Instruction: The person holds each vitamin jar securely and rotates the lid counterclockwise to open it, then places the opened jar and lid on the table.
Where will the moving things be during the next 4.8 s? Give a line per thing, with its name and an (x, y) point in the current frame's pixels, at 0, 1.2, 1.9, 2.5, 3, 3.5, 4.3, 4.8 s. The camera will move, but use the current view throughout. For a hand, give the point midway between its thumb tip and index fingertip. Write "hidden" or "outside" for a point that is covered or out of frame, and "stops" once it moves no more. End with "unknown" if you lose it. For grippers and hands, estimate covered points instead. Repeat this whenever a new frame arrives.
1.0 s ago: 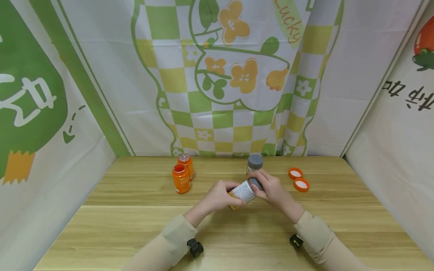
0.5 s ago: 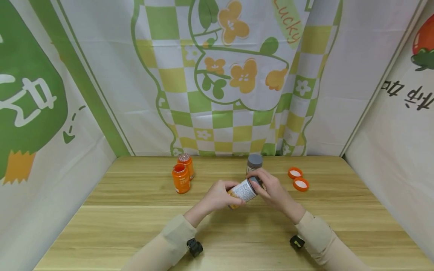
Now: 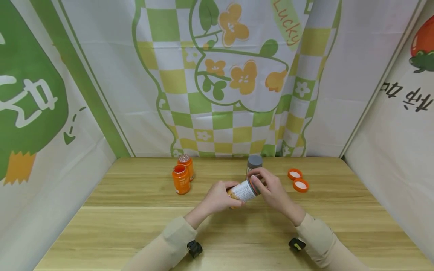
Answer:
right hand: (243, 175) (244, 176) (244, 178) (245, 182) (248, 186) (246, 184) (247, 172) (245, 175)

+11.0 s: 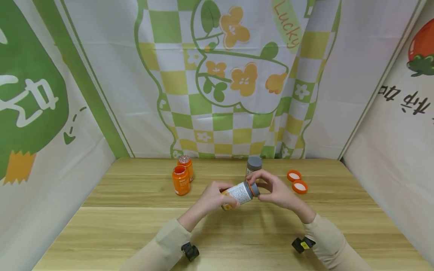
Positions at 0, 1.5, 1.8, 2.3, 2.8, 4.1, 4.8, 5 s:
gray vitamin jar: (235, 196) (236, 194) (235, 194) (235, 195) (234, 195) (231, 193) (227, 192) (226, 191)
left hand: (232, 196) (232, 196) (231, 196) (231, 196) (230, 195) (226, 194) (224, 192) (223, 193)

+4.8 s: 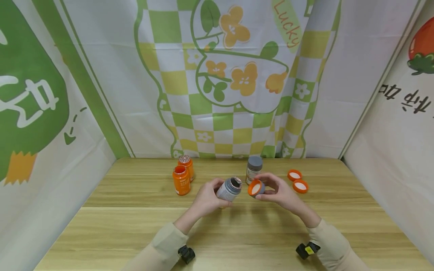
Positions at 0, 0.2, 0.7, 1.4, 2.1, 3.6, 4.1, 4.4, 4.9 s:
gray vitamin jar: (228, 191) (227, 191) (221, 190) (214, 189) (206, 191) (191, 192) (187, 194) (185, 195) (181, 195)
gray and orange jar lid: (256, 188) (258, 189) (263, 191) (268, 192) (275, 192) (295, 197) (300, 198) (303, 199) (304, 199)
left hand: (224, 192) (223, 193) (218, 192) (210, 190) (203, 191) (189, 193) (185, 194) (182, 195) (179, 195)
right hand: (249, 186) (250, 186) (253, 188) (258, 190) (265, 190) (286, 195) (291, 197) (294, 198) (295, 197)

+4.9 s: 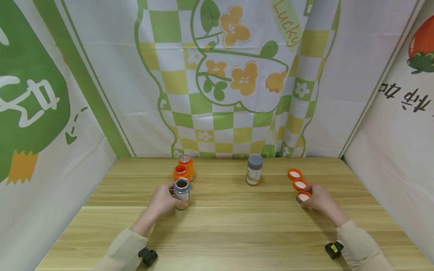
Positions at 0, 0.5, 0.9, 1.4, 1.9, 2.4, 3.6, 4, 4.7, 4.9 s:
left hand: (180, 194) (176, 194) (174, 193) (174, 193) (173, 193) (172, 195) (174, 209) (183, 210) (204, 204) (209, 200)
right hand: (295, 196) (297, 196) (298, 196) (299, 195) (298, 196) (299, 195) (304, 205) (297, 206) (284, 200) (282, 199)

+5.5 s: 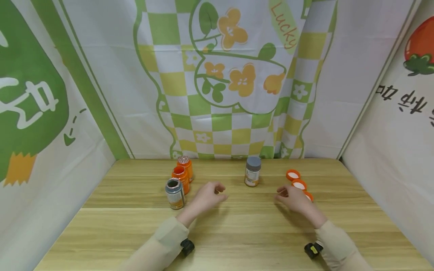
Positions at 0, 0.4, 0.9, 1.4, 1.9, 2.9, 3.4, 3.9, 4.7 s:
left hand: (220, 191) (223, 188) (226, 183) (232, 178) (236, 175) (244, 174) (246, 174) (244, 176) (238, 179)
right hand: (269, 192) (265, 189) (263, 185) (262, 182) (261, 180) (259, 178) (259, 179) stops

